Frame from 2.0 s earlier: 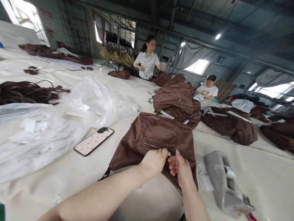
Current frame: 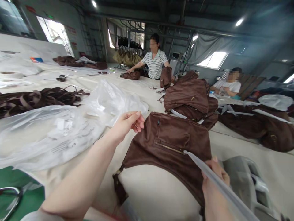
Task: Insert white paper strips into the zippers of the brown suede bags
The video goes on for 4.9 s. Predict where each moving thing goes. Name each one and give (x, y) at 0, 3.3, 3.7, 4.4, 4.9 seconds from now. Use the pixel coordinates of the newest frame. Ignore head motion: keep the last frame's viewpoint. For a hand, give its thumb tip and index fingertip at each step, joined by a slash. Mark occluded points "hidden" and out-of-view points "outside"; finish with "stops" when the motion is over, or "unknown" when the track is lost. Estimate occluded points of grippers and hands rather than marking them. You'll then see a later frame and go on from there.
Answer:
brown suede bag: (172, 142) outside hidden hidden hidden
left hand: (143, 116)/(144, 125) (143, 131)/(141, 135) stops
right hand: (214, 159)/(210, 172) (228, 140)/(223, 143) (189, 143)/(188, 150) (169, 132)/(172, 133) (167, 155)/(171, 156)

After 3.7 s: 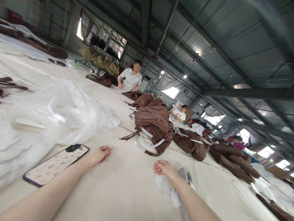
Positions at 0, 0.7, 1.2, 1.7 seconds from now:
right hand: (156, 161)/(154, 167) (139, 151)/(141, 151) (136, 175)/(139, 175) (142, 149)/(144, 144)

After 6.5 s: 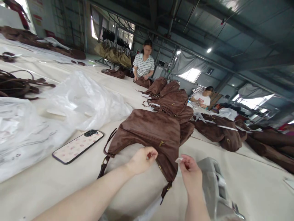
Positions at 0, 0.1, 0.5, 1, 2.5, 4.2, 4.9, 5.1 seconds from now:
brown suede bag: (149, 135) (149, 135) (149, 135) (153, 133) (156, 146) (162, 145) (155, 144) (155, 143)
small white paper piece: (179, 160) (169, 159) (156, 157) (157, 150) (159, 163) (160, 160) (159, 163) (158, 164)
left hand: (156, 157)/(158, 157) (159, 163)/(162, 157) (153, 159)/(157, 158) (155, 152)/(157, 150) (161, 163)/(159, 164) (160, 161)/(157, 158) (154, 166)/(161, 166) (152, 167)/(158, 167)
right hand: (180, 161)/(181, 157) (171, 160)/(172, 156) (167, 160)/(167, 153) (161, 161)/(159, 156) (163, 163)/(162, 163) (221, 192)/(197, 189) (166, 168)/(165, 173) (167, 168)/(166, 174)

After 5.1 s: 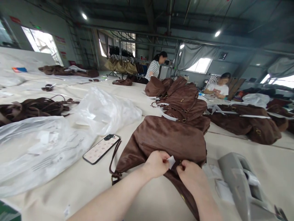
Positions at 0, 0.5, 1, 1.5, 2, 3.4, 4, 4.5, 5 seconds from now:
small white paper piece: (171, 161) (173, 164) (176, 160) (175, 162) (177, 161) hidden (175, 159) (174, 158) (170, 154)
left hand: (166, 164)/(173, 165) (169, 166)/(174, 168) (175, 163)/(178, 168) (175, 159)/(176, 163) (173, 160)/(176, 163) (176, 163)/(178, 160) (171, 162)/(173, 165) (171, 159)/(172, 162) (166, 156)/(167, 158)
right hand: (182, 166)/(182, 172) (179, 163)/(177, 170) (180, 166)/(176, 172) (179, 164)/(175, 170) (179, 159)/(177, 165) (177, 155)/(177, 167) (180, 160)/(177, 168) (286, 215)/(279, 213) outside

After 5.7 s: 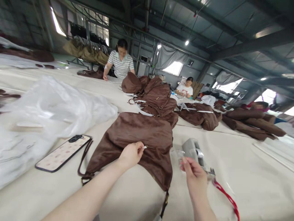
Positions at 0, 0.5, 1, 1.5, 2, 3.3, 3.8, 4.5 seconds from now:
small white paper piece: (145, 147) (144, 148) (145, 150) (147, 148) (148, 147) (151, 151) hidden hidden
clear tape piece: (180, 155) (145, 149) (145, 151) (148, 149) (148, 147) hidden hidden hidden
left hand: (142, 150)/(143, 151) (141, 149)/(144, 143) (147, 151)/(146, 154) (143, 151)/(147, 152) (145, 150)/(145, 147) (151, 146)/(150, 144) (152, 147)/(152, 147) (149, 146)/(151, 142)
right hand: (183, 160)/(182, 160) (147, 149)/(146, 152) (145, 153)/(143, 156) (145, 150)/(144, 158) (150, 149)/(150, 155) (153, 155)/(151, 158) (156, 148)/(157, 153) (154, 151)/(153, 154)

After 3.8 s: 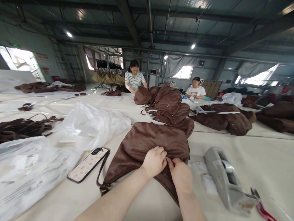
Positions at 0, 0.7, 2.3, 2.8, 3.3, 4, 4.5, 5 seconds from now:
brown suede bag: (154, 144) (152, 145) (153, 152) (153, 152) (153, 146) (162, 134) (142, 136) (142, 136)
white paper strip: hidden hidden hidden hidden hidden hidden (66, 132) (112, 140)
left hand: (164, 158)/(166, 159) (162, 158)/(163, 152) (153, 139)/(155, 143) (138, 132)/(144, 137) (126, 157)/(125, 147) (125, 175)/(125, 174) (92, 141)/(93, 138) (125, 155)/(127, 146)

